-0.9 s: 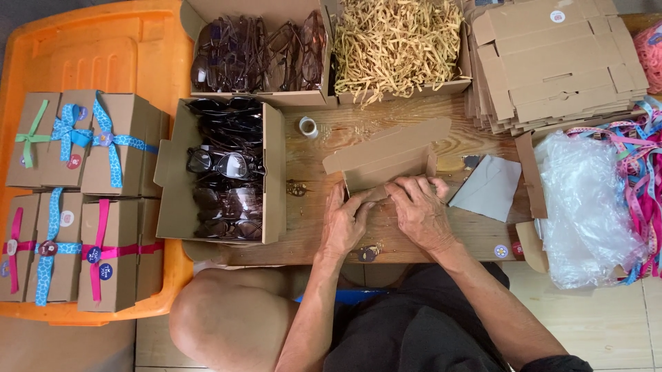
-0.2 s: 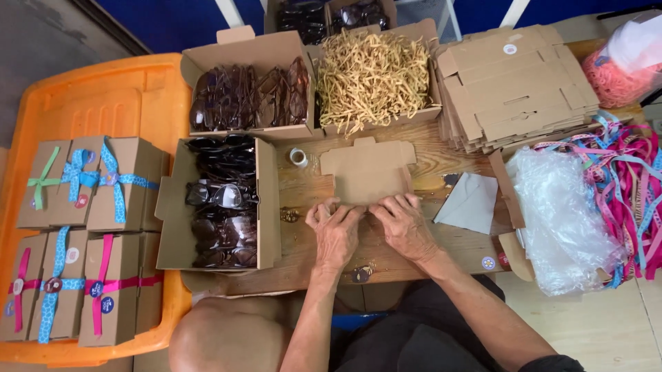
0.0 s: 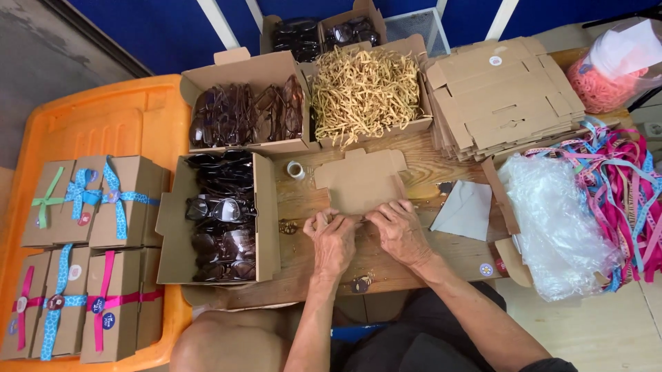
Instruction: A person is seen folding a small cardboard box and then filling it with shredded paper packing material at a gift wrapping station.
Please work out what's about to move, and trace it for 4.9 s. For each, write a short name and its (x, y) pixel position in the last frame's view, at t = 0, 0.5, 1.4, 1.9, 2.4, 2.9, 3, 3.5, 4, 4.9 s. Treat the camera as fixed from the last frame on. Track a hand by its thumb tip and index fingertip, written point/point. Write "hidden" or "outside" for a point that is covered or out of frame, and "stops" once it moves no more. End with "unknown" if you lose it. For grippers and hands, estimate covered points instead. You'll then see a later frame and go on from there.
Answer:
handful of yellow shredded paper: hidden hidden hidden (349, 81) (356, 48) (341, 184) (334, 188) (342, 186) (363, 197) (358, 190)
left hand: (355, 222)/(358, 225) (358, 221)/(358, 222) (373, 230)/(353, 206) (368, 227)/(344, 195) (337, 208)/(327, 190) (338, 186)/(332, 173) (336, 188)/(331, 181) (325, 183)/(322, 177) (354, 208)/(356, 198) (342, 199)/(342, 193)
right hand: (376, 217)/(368, 221) (375, 216)/(372, 221) (383, 85)/(388, 80) (320, 105)/(341, 105) (360, 42)/(364, 41) (347, 181)/(344, 181) (353, 175)/(346, 168) (372, 205)/(371, 198) (360, 151)/(363, 150) (376, 189)/(368, 183)

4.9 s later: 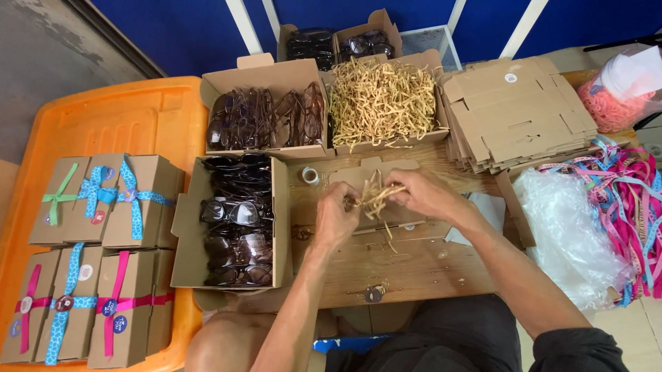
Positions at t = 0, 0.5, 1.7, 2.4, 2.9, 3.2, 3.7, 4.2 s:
handful of yellow shredded paper: (374, 199) (378, 209) (379, 221) (377, 226) (370, 224) (363, 226) (362, 225) (384, 223)
left hand: (358, 208)/(359, 202) (367, 216)/(370, 210) (364, 230)/(375, 205) (362, 223)/(367, 216) (351, 226)/(357, 219) (341, 206)/(350, 192) (345, 218)/(356, 204) (362, 229)/(359, 229)
right hand: (393, 199)/(385, 192) (396, 227)/(387, 230) (381, 227)/(385, 200) (396, 240)/(396, 230) (386, 238)/(392, 232) (365, 245)/(371, 222) (361, 234)/(365, 212) (398, 231)/(402, 203)

